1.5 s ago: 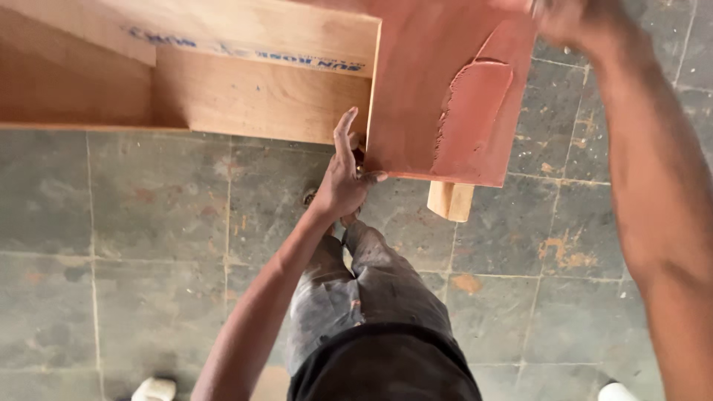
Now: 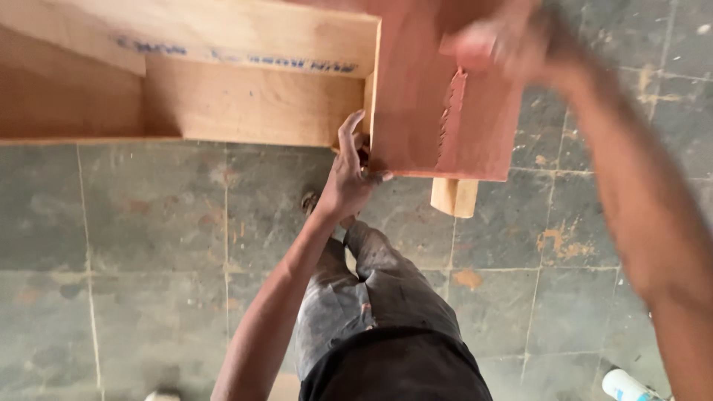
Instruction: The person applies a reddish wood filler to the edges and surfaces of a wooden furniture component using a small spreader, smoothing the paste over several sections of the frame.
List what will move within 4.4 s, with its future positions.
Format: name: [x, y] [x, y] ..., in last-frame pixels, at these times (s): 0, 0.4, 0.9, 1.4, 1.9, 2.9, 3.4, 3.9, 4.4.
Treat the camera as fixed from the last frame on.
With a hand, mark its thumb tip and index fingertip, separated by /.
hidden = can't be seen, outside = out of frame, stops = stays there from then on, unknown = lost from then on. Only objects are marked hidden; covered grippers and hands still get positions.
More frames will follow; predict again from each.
small flat spreader stained with reddish filler: [472, 47] [470, 160] [417, 171] [447, 174] [478, 174] [455, 164] [466, 141] [440, 154] [467, 168]
left hand: [390, 173]/[359, 110] [386, 163]/[360, 102] [368, 164]/[354, 98] [365, 162]/[356, 97] [365, 162]/[358, 96] [340, 182]/[327, 158] [421, 164]/[415, 161] [407, 137]/[407, 136] [436, 142]/[432, 135]
right hand: [482, 58]/[452, 57] [481, 169]/[461, 155] [414, 199]/[405, 173] [438, 179]/[440, 176] [480, 190]/[477, 166] [455, 179]/[460, 154] [476, 161]/[467, 128] [483, 181]/[479, 166] [481, 191]/[497, 133]

